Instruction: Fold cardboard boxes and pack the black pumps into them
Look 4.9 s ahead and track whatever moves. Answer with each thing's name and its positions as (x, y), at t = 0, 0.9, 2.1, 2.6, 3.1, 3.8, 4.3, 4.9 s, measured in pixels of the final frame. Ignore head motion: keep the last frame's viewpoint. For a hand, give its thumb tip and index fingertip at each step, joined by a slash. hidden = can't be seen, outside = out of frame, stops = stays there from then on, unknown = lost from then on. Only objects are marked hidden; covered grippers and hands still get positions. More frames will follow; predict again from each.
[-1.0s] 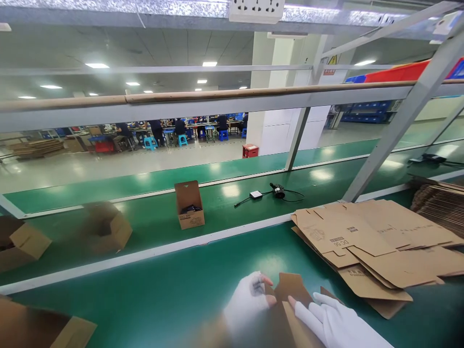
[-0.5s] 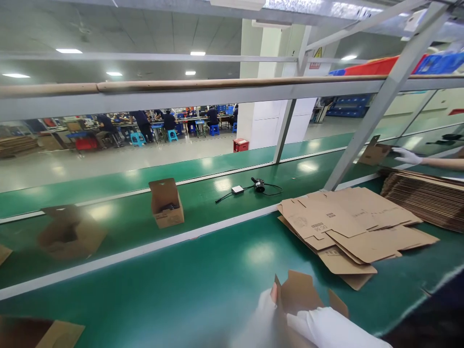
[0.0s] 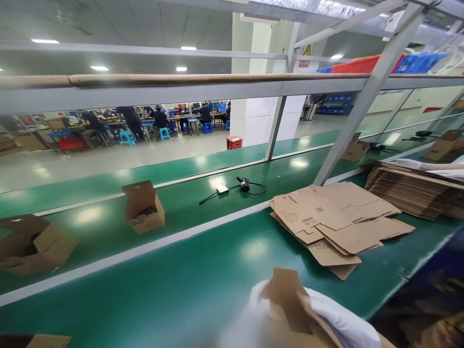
brown cardboard box: (290, 311) (285, 325) (136, 264) (128, 265) (128, 265) (128, 265) (128, 265) (137, 264)
black pump with cable: (244, 185) (244, 185) (204, 192) (203, 203) (200, 227) (148, 257) (148, 271) (166, 266)
left hand: (279, 316)/(276, 294) (267, 339)/(259, 289) (105, 245)/(102, 235) (119, 254)/(129, 241) (203, 230)/(220, 207) (175, 266)/(174, 237) (180, 283)/(185, 244) (130, 278)/(102, 264)

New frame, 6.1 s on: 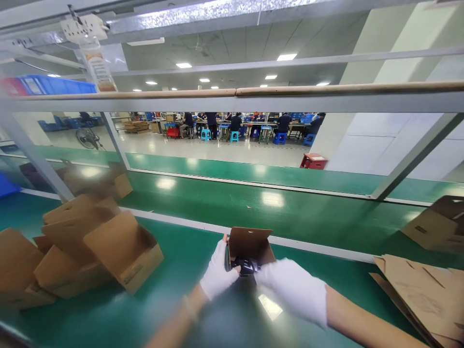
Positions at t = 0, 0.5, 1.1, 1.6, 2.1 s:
black pump with cable: (246, 267) (253, 265) (259, 264) (262, 258) (256, 259)
left hand: (237, 266)/(227, 236) (243, 271)/(249, 249) (260, 279)/(249, 251) (254, 275)/(254, 264) (245, 279)/(235, 241)
right hand: (264, 284)/(266, 290) (283, 328)/(276, 307) (314, 326)/(288, 304) (270, 251)/(265, 241) (272, 268)/(257, 257)

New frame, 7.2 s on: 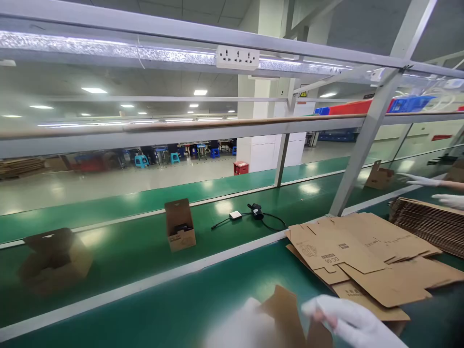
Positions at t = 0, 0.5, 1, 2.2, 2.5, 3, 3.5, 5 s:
brown cardboard box: (286, 321) (294, 333) outside (222, 285) (174, 281) (162, 282) stops
black pump with cable: (256, 211) (256, 211) (256, 211) (256, 211) (208, 220) (205, 225) (214, 249) (160, 293)
left hand: outside/(276, 340) outside/(286, 343) outside (207, 266)/(217, 264) (157, 260)/(160, 255) (164, 258)/(167, 246) (221, 246)/(222, 232) (146, 298)/(115, 279)
right hand: (321, 308)/(304, 300) outside/(278, 326) outside (229, 236)/(224, 226) (209, 222)/(217, 216) (211, 222)/(210, 226) (251, 263)/(229, 250) (193, 273)/(182, 246)

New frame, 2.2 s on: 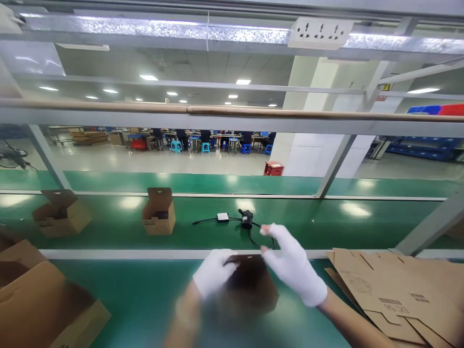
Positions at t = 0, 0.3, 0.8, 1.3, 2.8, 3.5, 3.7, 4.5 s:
brown cardboard box: (248, 285) (200, 263) (190, 260) (190, 260) (190, 260) (214, 258) stops
black pump with cable: (246, 219) (241, 216) (237, 221) (265, 247) (217, 264) (209, 271) (208, 273) (218, 279)
left hand: (239, 262)/(249, 263) (192, 240)/(193, 236) (204, 242)/(204, 230) (266, 248)/(263, 233) (181, 270)/(157, 244) (193, 268)/(195, 263) (195, 269)/(196, 264) (223, 287)/(222, 259)
right hand: (267, 240)/(263, 227) (238, 217)/(246, 214) (240, 218)/(238, 222) (303, 280)/(268, 255) (229, 265)/(218, 234) unknown

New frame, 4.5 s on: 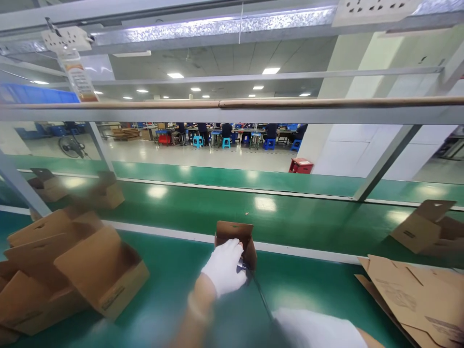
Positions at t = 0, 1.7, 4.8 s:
brown cardboard box: (236, 246) (240, 232) (306, 218)
black pump with cable: (241, 263) (234, 243) (302, 221)
bunch of flat cardboard box blanks: (417, 302) hidden (386, 320)
left hand: (245, 271)/(244, 247) (237, 265)/(228, 227) (333, 306)/(309, 272)
right hand: outside/(291, 344) (255, 258)/(242, 251) (417, 330)/(397, 323)

